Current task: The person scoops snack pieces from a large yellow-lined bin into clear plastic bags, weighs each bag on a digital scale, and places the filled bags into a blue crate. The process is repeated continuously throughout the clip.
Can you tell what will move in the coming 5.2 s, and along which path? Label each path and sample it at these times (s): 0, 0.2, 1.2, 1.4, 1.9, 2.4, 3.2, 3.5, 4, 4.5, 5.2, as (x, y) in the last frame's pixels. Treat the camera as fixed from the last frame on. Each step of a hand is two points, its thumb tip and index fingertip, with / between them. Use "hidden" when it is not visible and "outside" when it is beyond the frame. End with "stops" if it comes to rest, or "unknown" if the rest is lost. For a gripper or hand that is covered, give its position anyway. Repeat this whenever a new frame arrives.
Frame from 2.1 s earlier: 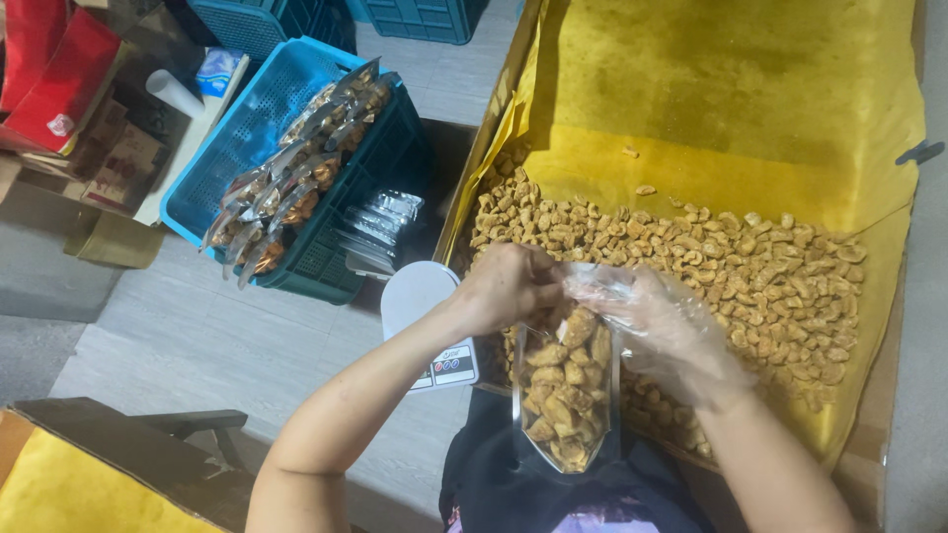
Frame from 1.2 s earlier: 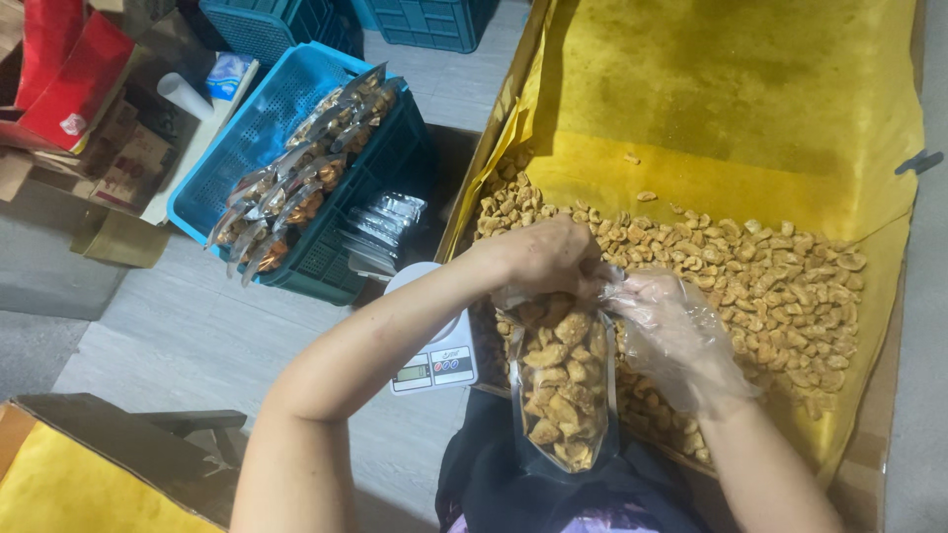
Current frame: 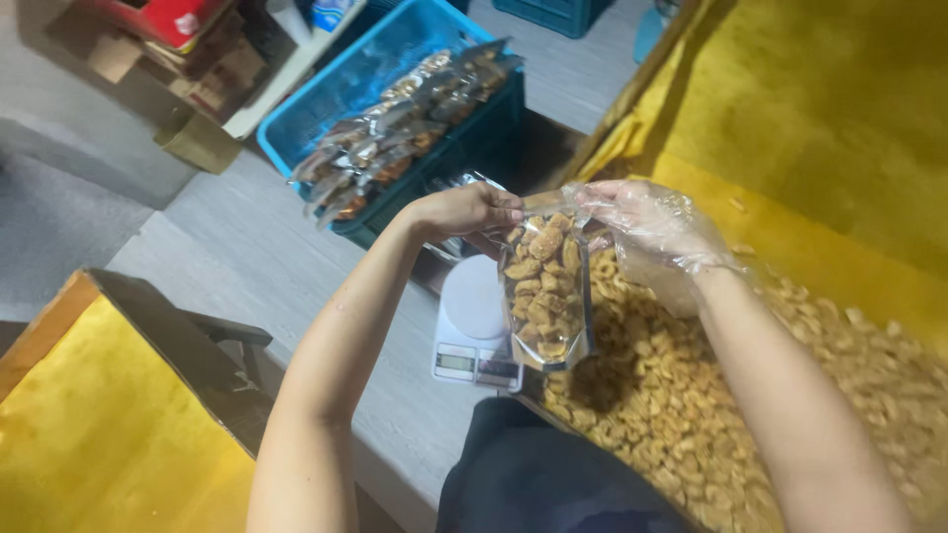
clear pouch filled with snacks: (545, 281) (501, 214) (404, 91) (394, 91) (376, 96) stops
clear pouch with silver back: hidden hidden hidden hidden (449, 250) (453, 241) (661, 282) (681, 302) (657, 301) (670, 323) (708, 304)
left hand: (520, 214)/(532, 219) (468, 165)/(490, 150) (388, 99)/(381, 65) (375, 128)/(371, 119) (438, 220)/(417, 231) (450, 216)/(451, 215) (672, 337)/(667, 333) (696, 355)/(700, 360) (662, 319)/(664, 312) (708, 359)/(694, 342) (740, 438)/(728, 435)
right hand: (571, 203)/(562, 206) (521, 151)/(516, 144) (423, 75)/(405, 67) (431, 73)/(418, 57) (480, 186)/(483, 177) (547, 223)/(542, 212) (715, 350)/(691, 339) (721, 355)/(699, 367) (737, 349)/(719, 331) (745, 332)/(789, 319) (723, 343)/(756, 323)

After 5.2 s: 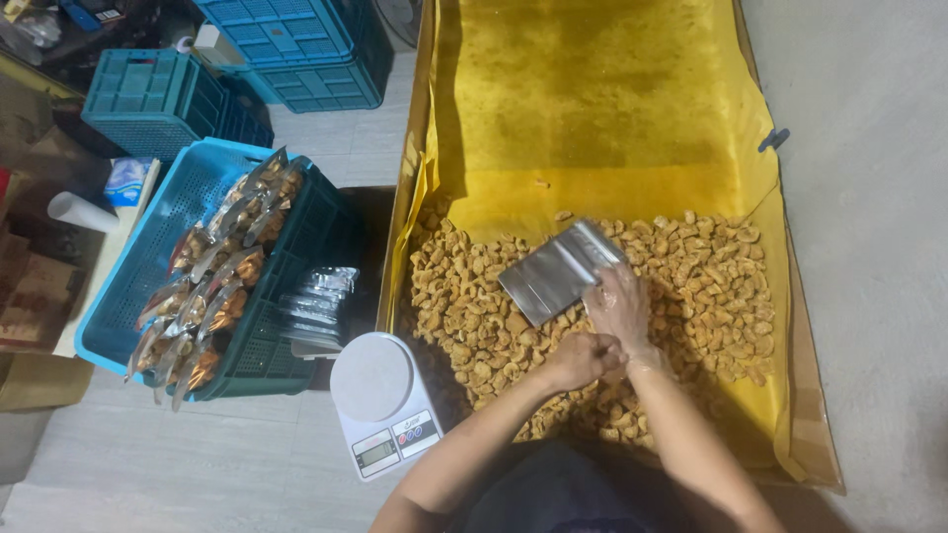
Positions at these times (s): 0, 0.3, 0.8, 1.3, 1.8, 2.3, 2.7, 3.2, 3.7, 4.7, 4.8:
clear pouch with silver back: (560, 272) (560, 272) (557, 266) (551, 272) (548, 292) (546, 294) (554, 293) (568, 291) (571, 285) (562, 292) (564, 284)
left hand: (625, 360)/(619, 363) (567, 313)/(560, 330) (558, 269)/(556, 278) (564, 286)/(568, 288) (565, 316)/(560, 321) (563, 313)/(561, 306) (565, 314)/(563, 301) (572, 322)/(564, 300) (568, 321)/(560, 302) (540, 314)/(541, 279) (541, 313)/(534, 278)
right hand: (582, 293)/(596, 264) (639, 264)/(643, 253) (601, 239)/(596, 237) (578, 286)/(568, 271) (576, 309)/(570, 298) (574, 320)/(563, 304) (577, 310)/(564, 307) (579, 310)/(563, 306) (573, 310)/(567, 309) (571, 282)/(567, 294) (568, 289)/(566, 297)

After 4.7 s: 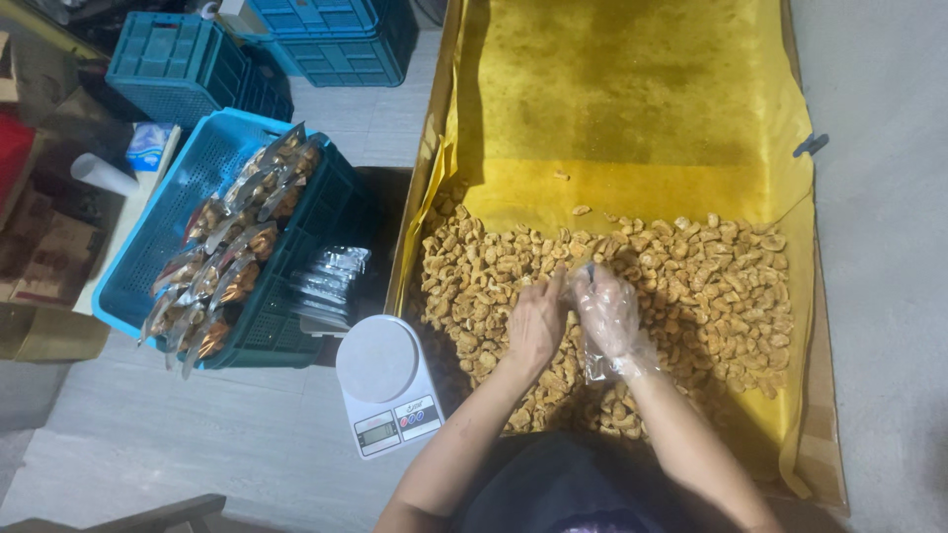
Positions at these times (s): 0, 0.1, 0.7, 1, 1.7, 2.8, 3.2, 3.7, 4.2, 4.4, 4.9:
clear pouch with silver back: (575, 281) (576, 274) (592, 283) (617, 289) (645, 295) (642, 297) (645, 307) (687, 308) (651, 288) (650, 267) (590, 254)
left hand: (550, 302)/(553, 267) (551, 301)/(547, 266) (521, 269)/(512, 249) (539, 275)/(536, 266) (575, 275)/(571, 284) (565, 272)/(561, 268) (578, 283)/(569, 276) (581, 265)/(586, 290) (633, 297)/(649, 289) (617, 272)/(649, 254) (555, 269)/(593, 229)
right hand: (584, 272)/(580, 284) (581, 279)/(578, 286) (652, 300)/(644, 282) (688, 305)/(680, 287) (712, 310)/(700, 293) (698, 321)/(687, 308) (719, 382)/(730, 330) (775, 302)/(767, 286) (666, 302)/(658, 293) (682, 273)/(678, 249) (656, 305)/(664, 271)

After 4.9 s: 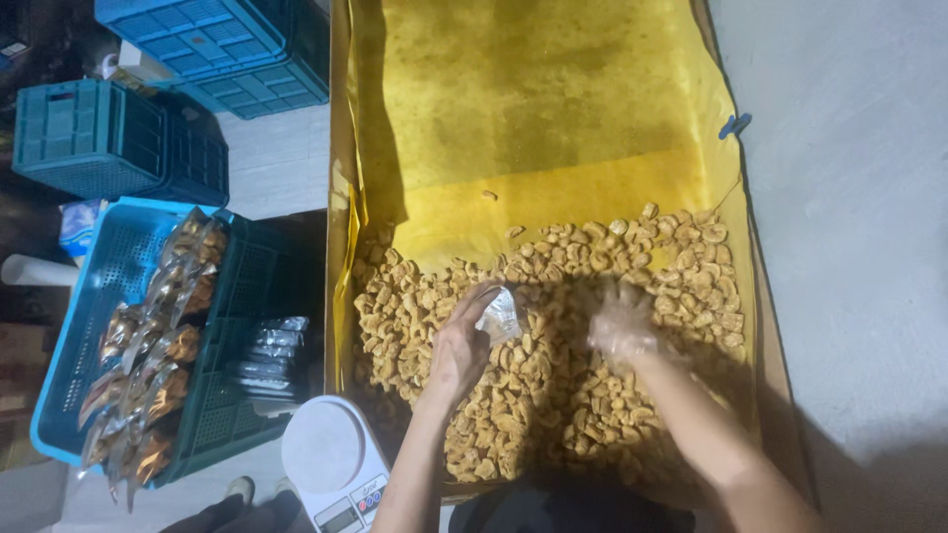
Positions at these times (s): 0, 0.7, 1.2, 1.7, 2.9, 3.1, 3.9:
clear pouch with silver back: (499, 314) (497, 334) (566, 351) (589, 360) (537, 363) (564, 366) (586, 354)
handful of golden snack pieces: hidden hidden (638, 343) (601, 370) hidden hidden hidden
handful of golden snack pieces: hidden hidden hidden hidden (640, 358) (645, 343) (590, 354)
left hand: (466, 336)/(497, 287) (470, 362)/(492, 313) (578, 379)/(568, 322) (590, 382)/(582, 324) (530, 389)/(528, 330) (567, 388)/(559, 336) (576, 382)/(577, 331)
right hand: (590, 338)/(595, 296) (592, 351)/(587, 323) (674, 331)/(647, 310) (642, 332)/(628, 298) (615, 366)/(623, 339) (663, 341)/(648, 308) (633, 333)/(613, 303)

